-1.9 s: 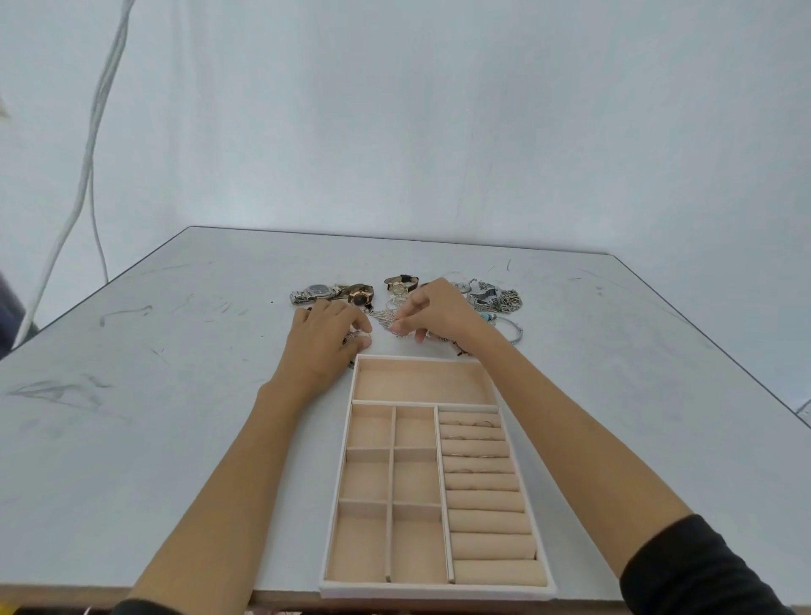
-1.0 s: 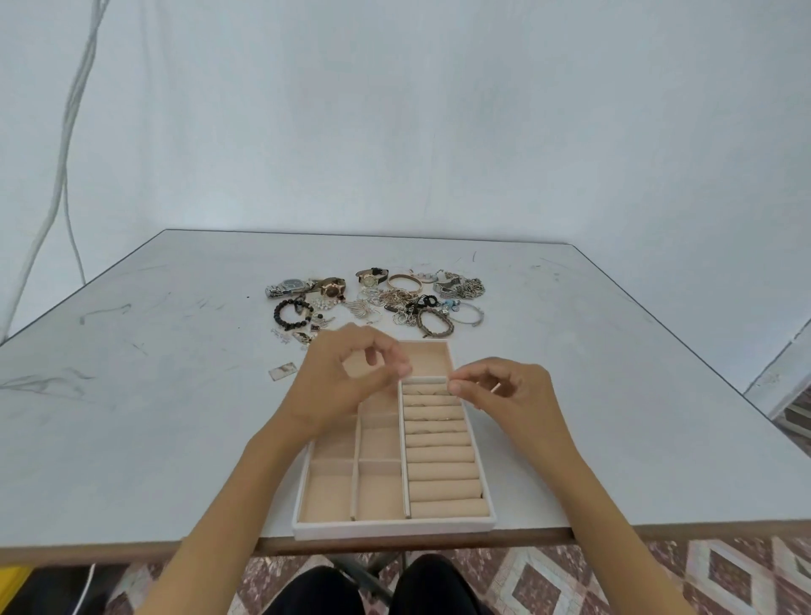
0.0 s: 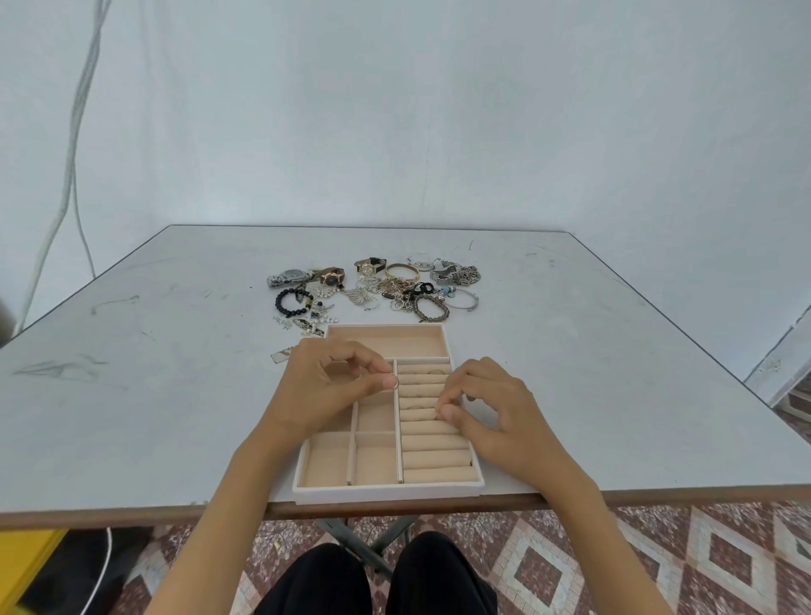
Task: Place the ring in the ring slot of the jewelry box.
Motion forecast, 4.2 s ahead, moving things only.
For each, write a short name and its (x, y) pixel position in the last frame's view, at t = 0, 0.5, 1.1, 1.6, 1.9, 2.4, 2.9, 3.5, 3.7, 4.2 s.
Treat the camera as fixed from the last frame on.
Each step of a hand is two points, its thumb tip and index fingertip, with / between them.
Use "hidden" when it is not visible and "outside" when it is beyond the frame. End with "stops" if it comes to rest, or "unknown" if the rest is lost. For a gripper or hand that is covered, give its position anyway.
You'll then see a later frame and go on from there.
thin metal ring: (395, 377) (395, 379) (406, 388) (423, 412) (424, 415) stops
left hand: (396, 378)/(391, 373) (394, 379)/(389, 372) (409, 386)/(400, 379) (438, 410)/(426, 400) (436, 407)/(430, 407) (431, 405)/(430, 395) (432, 405)/(426, 398) (364, 307)/(367, 314) (342, 300)/(350, 296) (359, 298)/(363, 286)
right hand: (441, 402)/(438, 409) (439, 400)/(437, 389) (488, 364)/(473, 349) (468, 377)/(471, 350) (468, 378)/(472, 348) (467, 377)/(471, 348) (467, 378)/(471, 348) (466, 376)/(471, 347) (471, 369)/(469, 352) (440, 286)/(430, 287)

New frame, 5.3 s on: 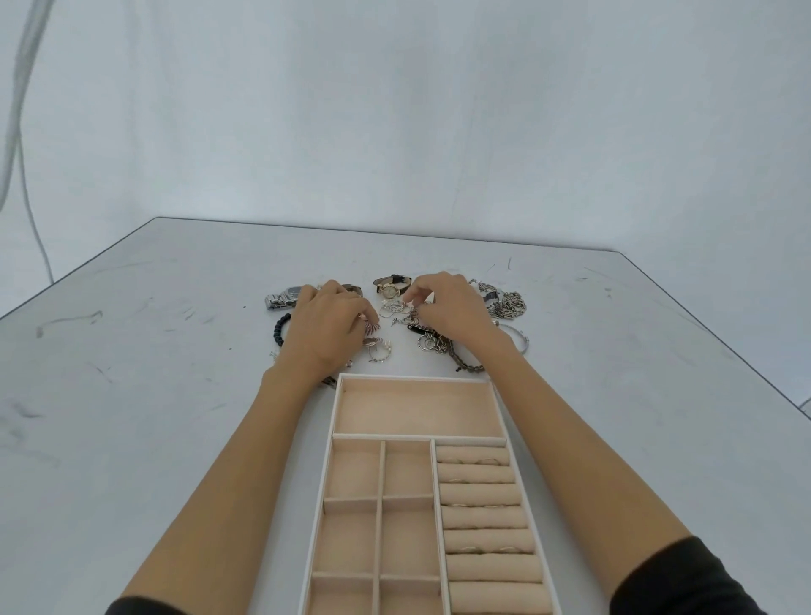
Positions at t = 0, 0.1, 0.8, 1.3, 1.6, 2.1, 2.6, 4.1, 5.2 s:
slim silver ring: hidden hidden hidden hidden hidden hidden (398, 314) (463, 388) (509, 578)
thin wire ring: hidden hidden hidden hidden hidden hidden hidden (440, 428) (481, 574)
left hand: (355, 312)/(374, 315) (363, 306)/(382, 306) (366, 311)/(373, 308) (367, 314)/(376, 307) (369, 315)/(376, 309) (373, 313)/(382, 301) (378, 315)/(381, 308) (429, 434)/(435, 416) (462, 559)/(480, 553)
right hand: (426, 307)/(403, 299) (410, 302)/(398, 298) (409, 304)/(393, 302) (410, 304)/(404, 300) (441, 318)/(414, 306) (423, 308)/(404, 309) (400, 308)/(403, 307) (465, 394)/(468, 385) (505, 573)/(513, 583)

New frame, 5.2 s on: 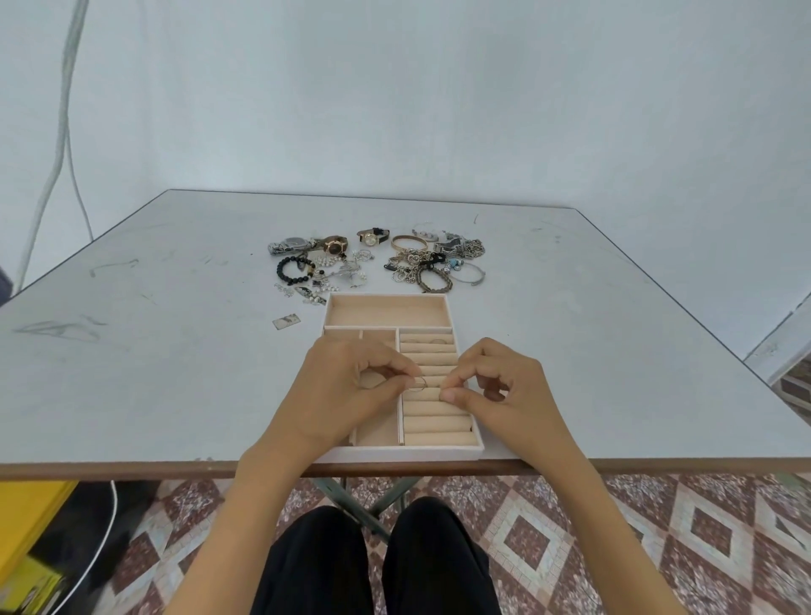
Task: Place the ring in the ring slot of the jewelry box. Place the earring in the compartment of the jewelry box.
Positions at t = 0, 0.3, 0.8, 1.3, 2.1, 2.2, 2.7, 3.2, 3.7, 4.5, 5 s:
thin wire ring: (419, 383) (419, 383) (418, 385) (421, 389) (424, 398) stops
left hand: (410, 380)/(420, 372) (411, 380)/(419, 371) (411, 380)/(419, 372) (414, 384)/(423, 378) (409, 384)/(433, 388) (411, 376)/(432, 371) (417, 386)/(428, 383) (421, 396)/(426, 383) (425, 394)/(425, 381) (337, 273)/(339, 259) (341, 260)/(349, 258)
right hand: (441, 395)/(443, 394) (443, 379)/(448, 375) (442, 384)/(447, 374) (470, 372)/(475, 335) (471, 373)/(476, 335) (471, 372)/(476, 334) (472, 374)/(475, 335) (471, 373)/(475, 335) (472, 373)/(475, 336) (469, 360)/(468, 332) (454, 290)/(458, 300)

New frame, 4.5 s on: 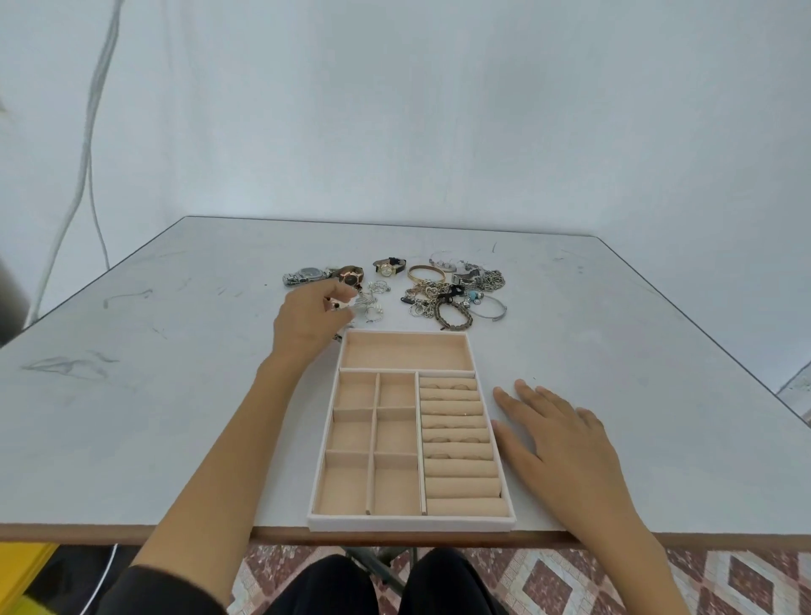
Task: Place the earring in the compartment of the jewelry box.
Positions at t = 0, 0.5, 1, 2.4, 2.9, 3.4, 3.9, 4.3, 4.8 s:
pearl hoop earring: (374, 314) (374, 314) (374, 314) (394, 383) (394, 392) stops
silver fan-shaped earring: (361, 306) (360, 299) (347, 290) (351, 325) (351, 349) (361, 374) (359, 389) (361, 399) (356, 398)
left hand: (353, 308)/(355, 294) (357, 294)/(365, 292) (343, 280)/(346, 277) (346, 319)/(343, 311) (343, 341)/(343, 332) (357, 358)/(358, 352) (360, 376)/(364, 371) (367, 390)/(368, 379) (356, 372)/(360, 365)
right hand: (495, 412)/(493, 377) (477, 331)/(482, 341) (379, 298)/(378, 294) (391, 365)/(391, 365) (394, 385)/(388, 380) (466, 343)/(456, 326) (498, 387)/(484, 360) stops

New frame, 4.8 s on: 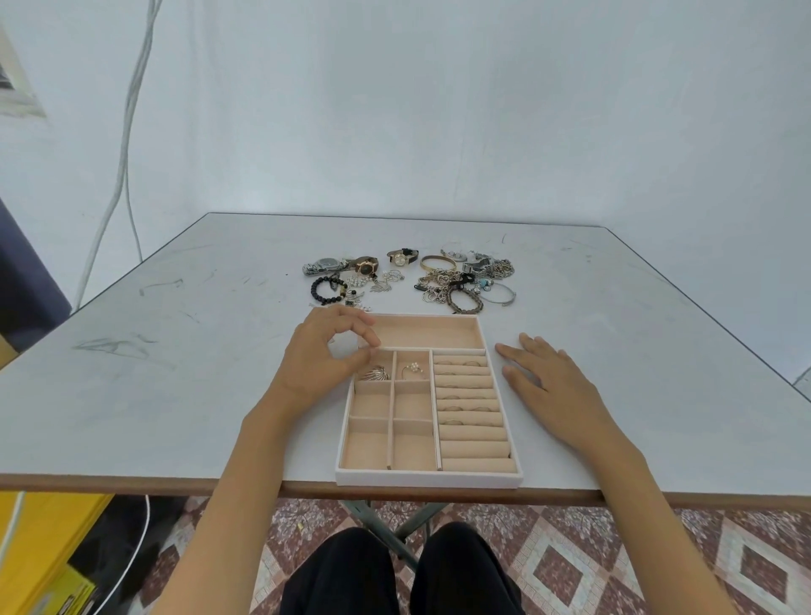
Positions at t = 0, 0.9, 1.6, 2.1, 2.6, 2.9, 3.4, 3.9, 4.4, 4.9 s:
black bead dangle earring: hidden (347, 297) (347, 297) (347, 297) (347, 297) (327, 306) (339, 294) stops
black and silver dangle earring: hidden (342, 313) (333, 291) (315, 293) (314, 300) (314, 296) (328, 286) (326, 297) stops
left hand: (375, 350)/(379, 343) (359, 309)/(362, 311) (328, 288)/(335, 281) (305, 266)/(310, 262) (309, 273)/(313, 266) (309, 273)/(312, 266) (318, 281)/(328, 277) (334, 298)/(338, 285) stops
right hand: (507, 365)/(495, 340) (507, 363)/(495, 338) (508, 364)/(494, 339) (506, 365)/(493, 343) (371, 282)/(362, 279) (351, 306)/(330, 308) (353, 291)/(351, 285) (346, 282)/(349, 279) (354, 298)/(349, 290) (354, 290)/(353, 287)

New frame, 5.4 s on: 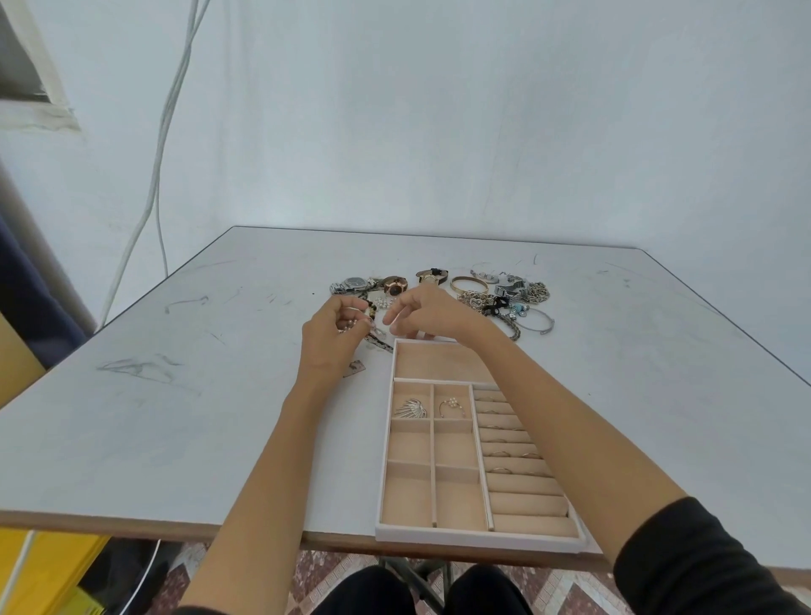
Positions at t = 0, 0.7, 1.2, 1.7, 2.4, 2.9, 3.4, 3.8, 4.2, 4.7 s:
black bead dangle earring: (379, 322) (378, 324) (382, 323) (398, 302) (452, 364) (459, 421) (454, 438) (455, 446) (453, 456) (453, 454)
left hand: (362, 322)/(364, 308) (367, 315)/(365, 303) (371, 315)/(365, 300) (366, 315)/(370, 303) (347, 312)/(359, 305) (351, 328)/(368, 322) (349, 347)/(369, 344) (349, 344)/(371, 331) (352, 341)/(361, 329) (350, 342)/(360, 333)
right hand: (395, 328)/(388, 324) (379, 318)/(380, 320) (383, 312)/(384, 313) (399, 286)/(400, 287) (454, 341)/(455, 343) (462, 403)/(460, 403) (461, 422)/(455, 412) (453, 429)/(445, 419) (451, 444)/(444, 438) (456, 427)/(444, 428)

